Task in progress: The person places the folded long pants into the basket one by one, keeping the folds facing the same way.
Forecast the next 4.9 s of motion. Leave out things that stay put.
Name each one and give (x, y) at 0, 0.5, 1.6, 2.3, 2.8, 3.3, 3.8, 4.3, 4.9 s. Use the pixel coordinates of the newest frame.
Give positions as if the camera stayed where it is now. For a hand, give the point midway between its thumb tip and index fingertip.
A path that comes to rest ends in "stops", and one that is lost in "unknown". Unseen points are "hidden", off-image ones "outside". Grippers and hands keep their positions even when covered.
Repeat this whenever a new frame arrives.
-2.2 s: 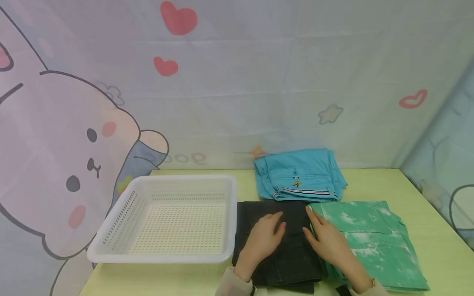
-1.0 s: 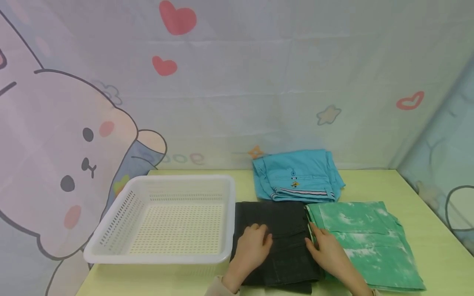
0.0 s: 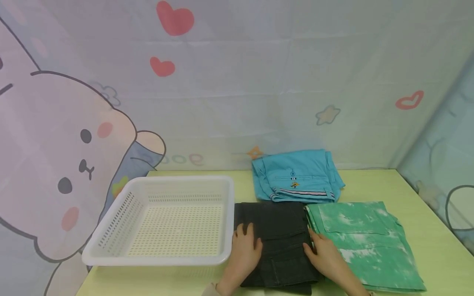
left hand: (253, 226) (251, 228) (252, 233) (251, 234) (252, 236) stops

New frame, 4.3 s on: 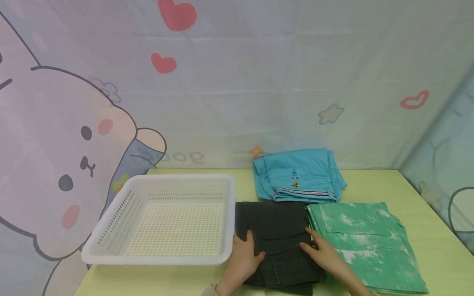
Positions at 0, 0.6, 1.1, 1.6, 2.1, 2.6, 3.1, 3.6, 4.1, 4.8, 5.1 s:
left hand: (254, 236) (254, 237) (254, 235) (254, 235) (254, 236) (254, 237) (255, 238) (256, 238) (257, 237) (257, 229) (251, 223)

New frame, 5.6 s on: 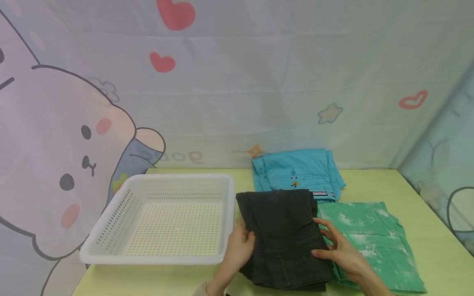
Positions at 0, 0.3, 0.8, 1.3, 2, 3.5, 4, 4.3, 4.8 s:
folded black pants: (283, 239) (285, 238) (287, 238) (287, 239) (287, 242) (286, 239) (282, 236) (278, 233) (272, 232)
left hand: (244, 221) (245, 219) (253, 220) (253, 220) (256, 224) (252, 222) (248, 217) (245, 214) (239, 213)
right hand: (305, 227) (308, 226) (310, 227) (308, 225) (307, 226) (314, 224) (312, 221) (309, 218) (303, 215)

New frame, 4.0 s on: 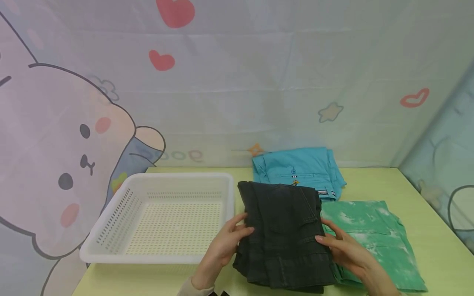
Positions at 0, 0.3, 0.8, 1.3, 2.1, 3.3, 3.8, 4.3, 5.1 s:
folded black pants: (282, 235) (278, 232) (272, 231) (271, 228) (271, 221) (258, 217) (255, 218) (253, 220) (243, 221)
left hand: (249, 216) (245, 213) (240, 212) (238, 211) (237, 207) (220, 202) (216, 199) (214, 200) (205, 201)
right hand: (312, 220) (310, 217) (304, 214) (304, 211) (305, 204) (292, 203) (288, 204) (287, 206) (278, 207)

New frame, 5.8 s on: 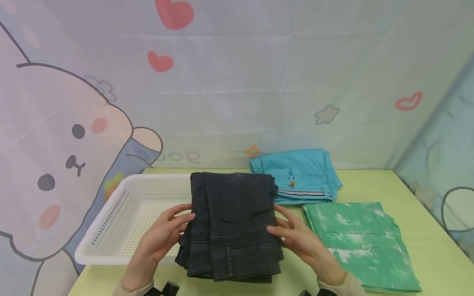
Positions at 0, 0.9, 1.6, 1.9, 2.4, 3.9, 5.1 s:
folded black pants: (233, 225) (224, 223) (216, 222) (211, 223) (206, 222) (198, 218) (192, 213)
left hand: (196, 205) (187, 206) (183, 207) (178, 206) (173, 206) (168, 197) (162, 194)
right hand: (267, 209) (261, 207) (253, 207) (248, 207) (243, 208) (235, 206) (230, 199)

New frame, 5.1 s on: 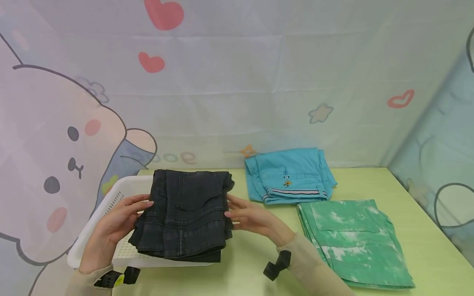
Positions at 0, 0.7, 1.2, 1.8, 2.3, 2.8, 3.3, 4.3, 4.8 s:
folded black pants: (187, 214) (182, 212) (178, 211) (175, 211) (173, 211) (170, 211) (163, 210) (159, 213) (158, 214)
left hand: (156, 195) (155, 196) (153, 195) (151, 196) (147, 196) (145, 199) (138, 198) (132, 200) (130, 201)
right hand: (225, 200) (220, 198) (218, 196) (214, 195) (212, 195) (208, 198) (202, 198) (199, 201) (197, 202)

